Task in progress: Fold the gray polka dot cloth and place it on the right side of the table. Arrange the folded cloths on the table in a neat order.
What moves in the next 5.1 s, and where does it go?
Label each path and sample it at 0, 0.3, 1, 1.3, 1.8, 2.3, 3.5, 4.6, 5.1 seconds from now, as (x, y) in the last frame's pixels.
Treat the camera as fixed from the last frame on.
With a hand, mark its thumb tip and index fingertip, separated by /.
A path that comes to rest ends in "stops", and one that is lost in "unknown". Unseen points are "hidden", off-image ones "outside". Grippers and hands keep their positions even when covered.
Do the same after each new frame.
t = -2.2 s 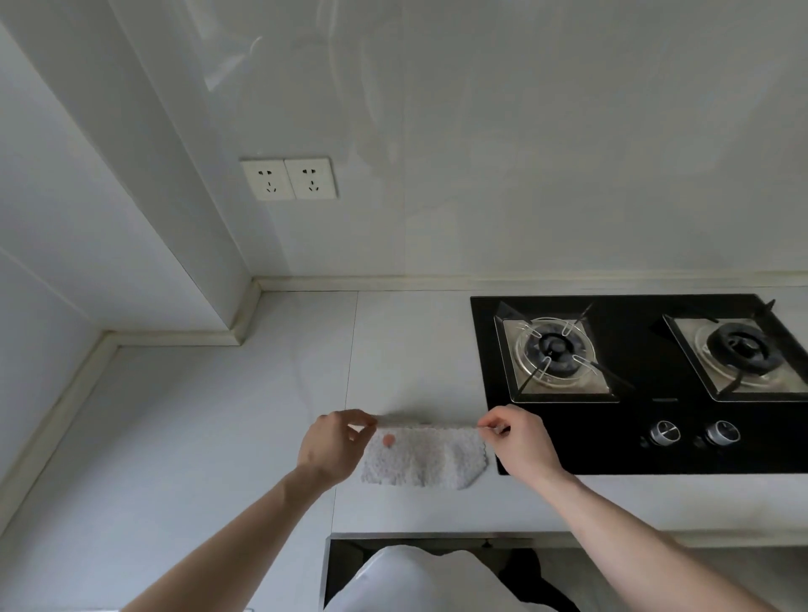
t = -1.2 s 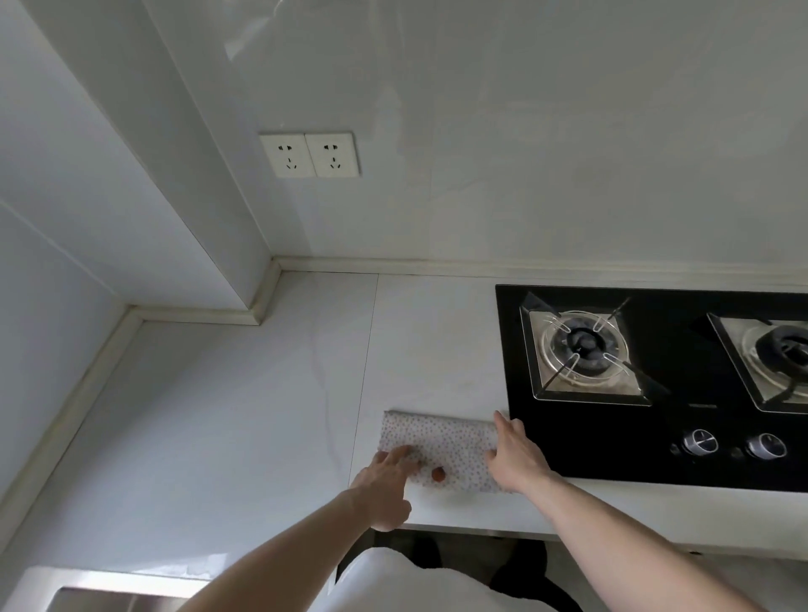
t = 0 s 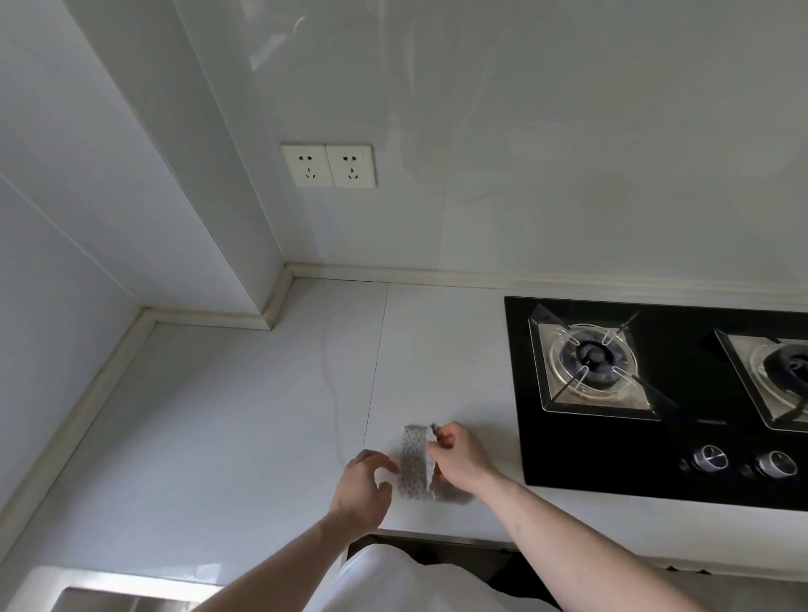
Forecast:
gray polka dot cloth with red spot: (427, 464) (430, 464) (436, 469) (439, 472) (436, 495) (439, 498) outside outside outside
left hand: (377, 487)/(402, 474) (389, 458)/(400, 443) (415, 437)/(419, 436) (421, 444)/(425, 442) (415, 486)/(424, 474) (413, 488)/(412, 492) outside outside outside
right hand: (431, 442)/(433, 441) (443, 460)/(442, 451) (481, 466)/(481, 455) (457, 455)/(456, 438) (457, 502)/(454, 501) (465, 529)/(448, 511) outside outside outside

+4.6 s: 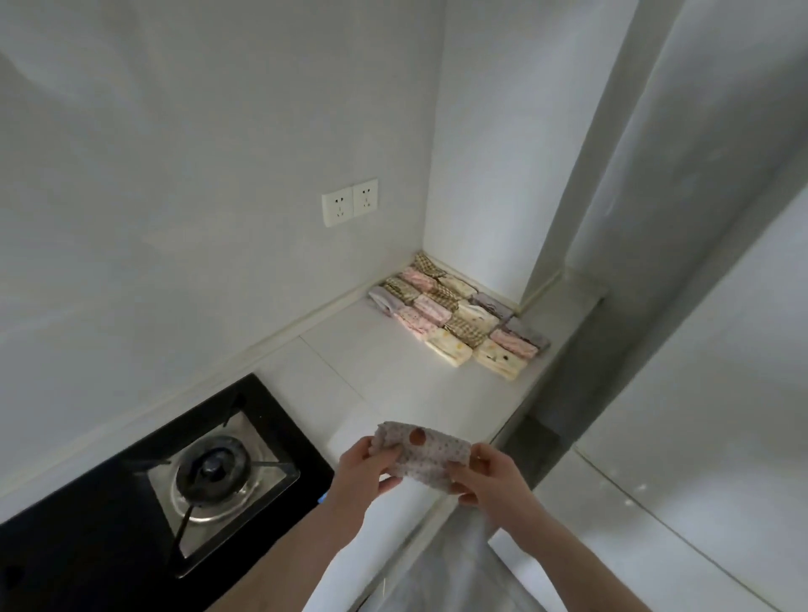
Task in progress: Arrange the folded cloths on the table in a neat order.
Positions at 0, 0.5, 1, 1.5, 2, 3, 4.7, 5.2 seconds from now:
gray polka dot cloth with red spot: (423, 454) (403, 348) (413, 332) (412, 322) (403, 294) (394, 278) (416, 258) (416, 258)
cream cloth with yellow dots: (448, 346) (448, 346) (445, 342) (446, 350) (435, 300) (406, 271) (423, 251) (423, 251)
pink cloth with colorful speckles: (414, 322) (414, 322) (414, 322) (414, 322) (414, 322) (414, 322) hidden (422, 252)
pale pink dotted cloth: (432, 308) (432, 308) (432, 308) (432, 308) (432, 308) (432, 308) (428, 258) (431, 255)
left hand: (398, 455)/(398, 449) (382, 359)/(383, 356) (386, 350)/(389, 345) (394, 336)/(392, 333) (387, 300)/(381, 301) (381, 282)/(367, 297) unknown
right hand: (449, 468)/(456, 468) (459, 355)/(459, 347) (453, 347)/(452, 347) (449, 354)/(456, 351) (441, 303)/(440, 300) (414, 269)/(414, 264) (436, 260)/(434, 260) (463, 283)/(456, 283)

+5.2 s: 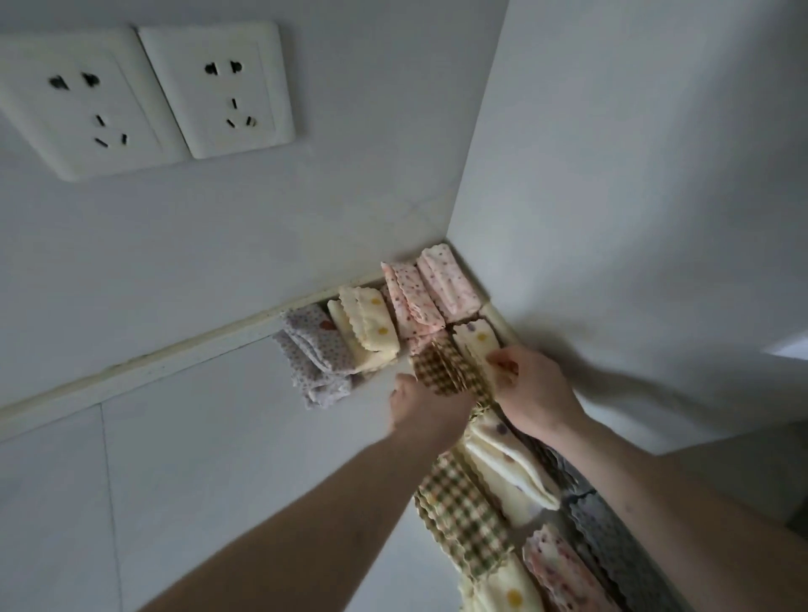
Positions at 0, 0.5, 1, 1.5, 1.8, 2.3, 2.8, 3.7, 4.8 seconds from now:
brown gingham cloth: (447, 368) (451, 381) (292, 327) (324, 316) (325, 317) (324, 314) (317, 340) stops
cream cloth with yellow and gray dots: (480, 346) (484, 367) (400, 305) (360, 299) (360, 303) (362, 306) (365, 312) stops
brown gingham cloth: (462, 511) (462, 511) (462, 511) (462, 511) (462, 511) (462, 511) (462, 511) (429, 409) (414, 274)
white cloth with dark dots: (511, 467) (511, 467) (511, 467) (511, 467) (511, 467) (511, 467) (504, 478) (491, 387) (452, 263)
left hand: (477, 399)/(420, 379) (447, 387)/(447, 389) (290, 336)/(294, 332) (316, 323)/(334, 329) (319, 299)/(293, 324) (317, 308)/(297, 318) (439, 502)/(397, 481) (419, 402)/(417, 391) (432, 304)/(440, 285)
right hand: (502, 367)/(487, 355) (488, 402)/(494, 368) (416, 314)/(422, 293) (381, 316)/(389, 291) (382, 313)/(383, 317) (405, 310)/(400, 302) (524, 452)/(515, 438) (493, 400)/(500, 389) (480, 291)/(469, 287)

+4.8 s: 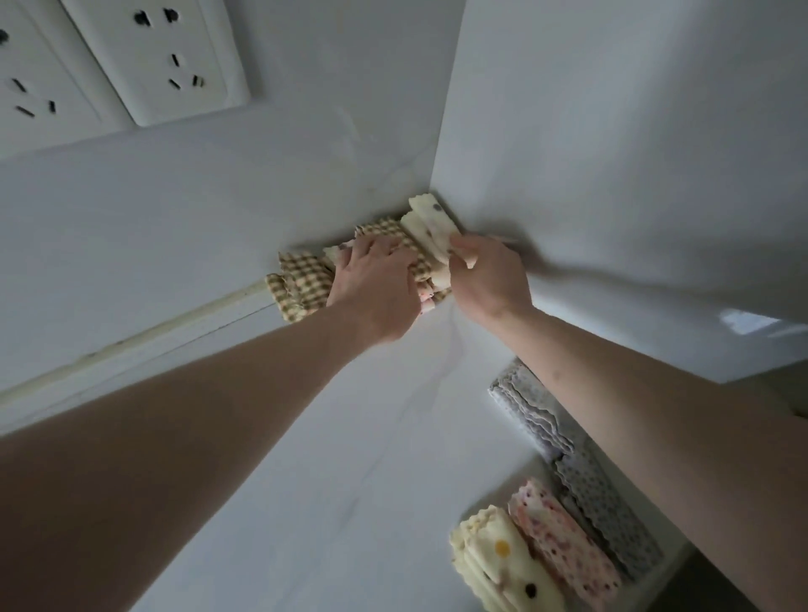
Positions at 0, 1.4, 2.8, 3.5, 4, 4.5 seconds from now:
gray dotted cloth: (535, 406) (461, 445) (355, 260) stops
cream cloth with black and yellow dots: (506, 564) (368, 484) (308, 275) (305, 268) stops
pink cloth with colorful speckles: (564, 540) (564, 540) (564, 540) (564, 540) (404, 538) (352, 509)
gray dotted cloth: (609, 511) (609, 511) (609, 511) (592, 503) (450, 539) (414, 517)
left hand: (413, 274)/(421, 254) (346, 484)/(349, 453) (287, 288)/(260, 290) (393, 549)/(391, 529) (375, 599)/(356, 567) (344, 517)/(342, 517)
right hand: (462, 258)/(450, 254) (470, 456)/(481, 458) (404, 292)/(412, 267) (579, 552)/(608, 475) (409, 570)/(461, 518) (412, 525)/(415, 492)

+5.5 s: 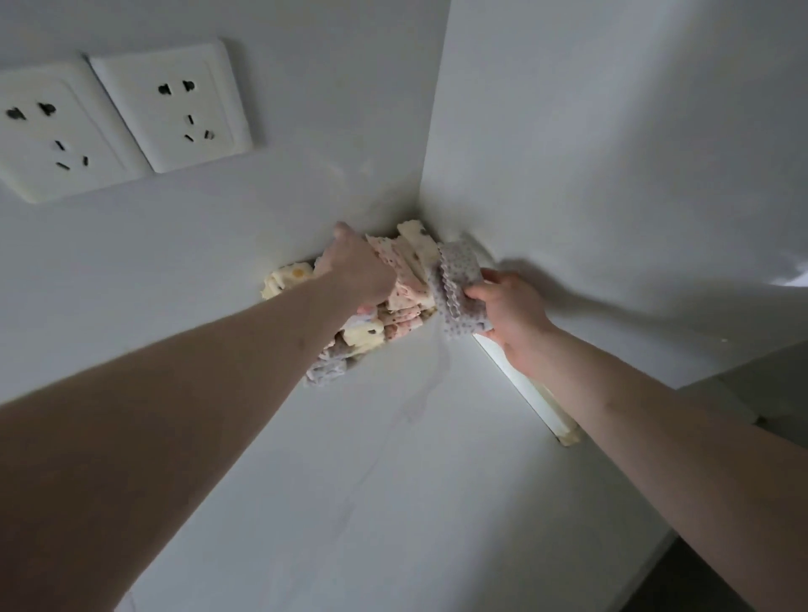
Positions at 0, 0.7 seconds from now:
gray dotted cloth: (461, 288) (408, 235)
left hand: (376, 266)/(350, 240) (328, 277)/(294, 245)
right hand: (460, 287)/(461, 273) (422, 262)/(423, 239)

